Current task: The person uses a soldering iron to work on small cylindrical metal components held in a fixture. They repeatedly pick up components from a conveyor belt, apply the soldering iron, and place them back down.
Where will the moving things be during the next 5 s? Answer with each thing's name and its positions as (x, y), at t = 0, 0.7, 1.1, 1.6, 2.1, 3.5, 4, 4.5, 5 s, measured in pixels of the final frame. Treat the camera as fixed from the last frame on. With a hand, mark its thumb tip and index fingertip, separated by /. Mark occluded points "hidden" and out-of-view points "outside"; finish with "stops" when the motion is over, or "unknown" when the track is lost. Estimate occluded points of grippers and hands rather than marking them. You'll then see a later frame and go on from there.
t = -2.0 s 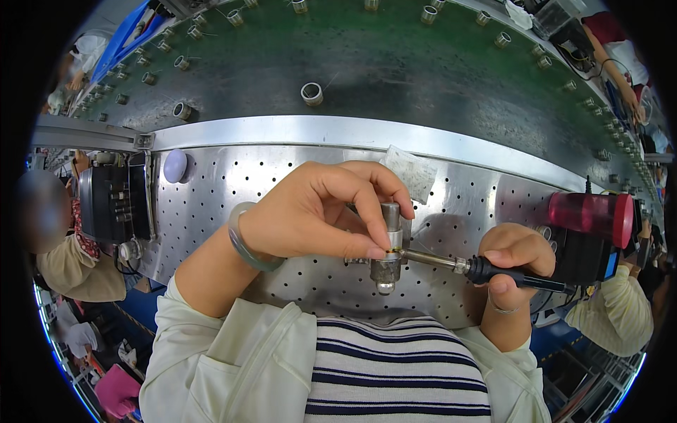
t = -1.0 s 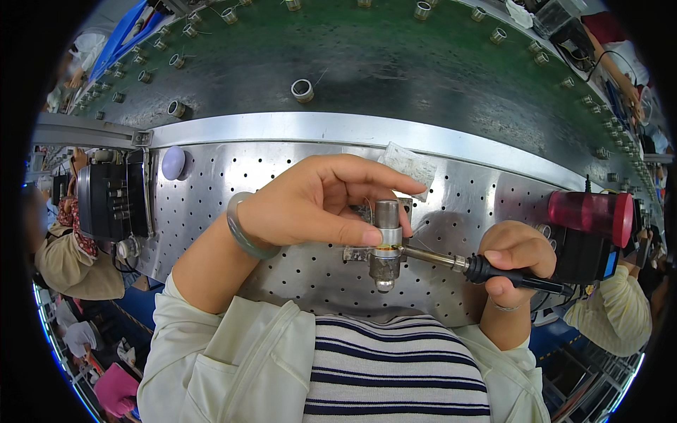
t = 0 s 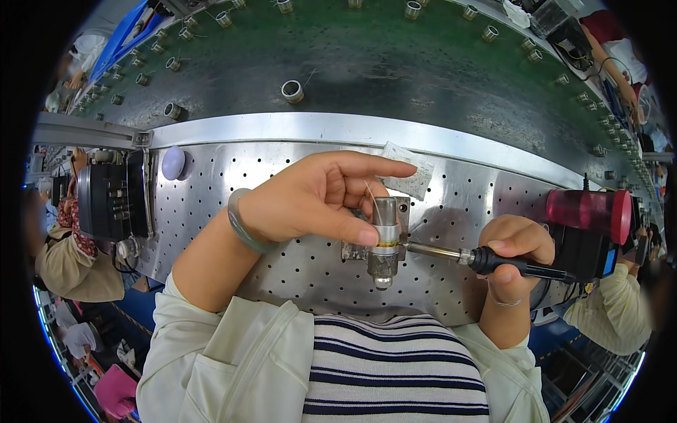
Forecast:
black-handled soldering iron: (488, 261) (484, 262) (483, 265) (489, 263) (483, 267) (517, 231) (511, 221) (515, 211) (492, 201)
small metal cylinder with wire lead: (387, 235) (390, 235) (391, 234) (391, 233) (393, 234) (327, 84) (198, 49) (184, 58) (184, 58)
left hand: (373, 251)/(410, 175) (376, 249)/(407, 171) (377, 248)/(407, 170) (381, 249)/(408, 171) (381, 250)/(409, 171) (336, 101)/(343, 61) (225, 52)/(208, 36) (355, 133)/(349, 139) (335, 131)/(326, 162)
right hand: (491, 273)/(501, 246) (482, 274)/(494, 248) (478, 279)/(492, 251) (487, 279)/(498, 250) (477, 283)/(493, 253) (533, 234)/(526, 220) (521, 219)/(516, 214) (523, 202)/(519, 213) (491, 190)/(489, 195)

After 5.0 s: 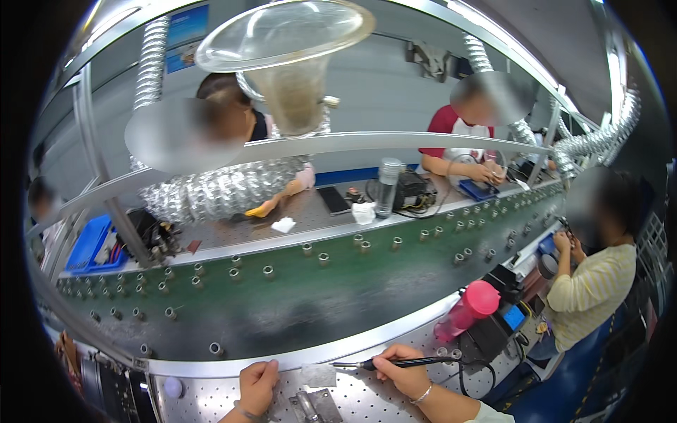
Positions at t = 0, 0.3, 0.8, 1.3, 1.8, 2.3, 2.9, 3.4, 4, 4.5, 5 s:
black-handled soldering iron: (381, 364) (379, 364) (381, 358) (381, 355) (379, 355) (377, 357) (379, 349) stops
right hand: (376, 359)/(378, 361) (372, 360)/(375, 362) (372, 353)/(375, 357) (370, 351)/(374, 356) (370, 350)/(374, 354) (370, 353)/(373, 358) (371, 343)/(376, 349) stops

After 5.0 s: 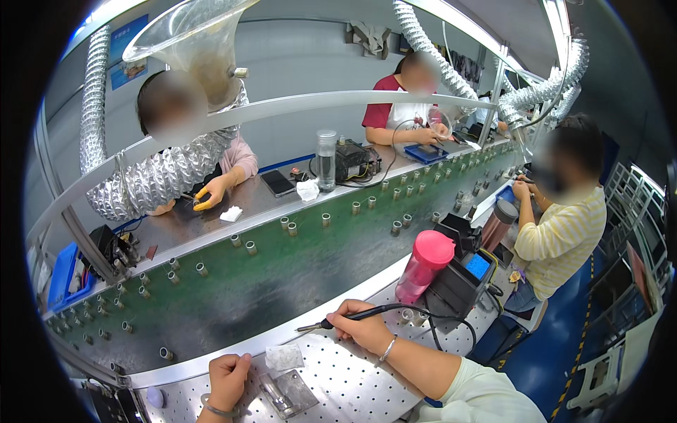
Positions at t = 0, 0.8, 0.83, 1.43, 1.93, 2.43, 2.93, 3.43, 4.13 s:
right hand: (329, 315)/(336, 321) (331, 314)/(338, 321) (330, 314)/(338, 321) (327, 316)/(335, 321) (344, 306)/(352, 312) (343, 307)/(352, 314) (340, 312)/(347, 317) (338, 314)/(345, 319) (332, 315)/(338, 322)

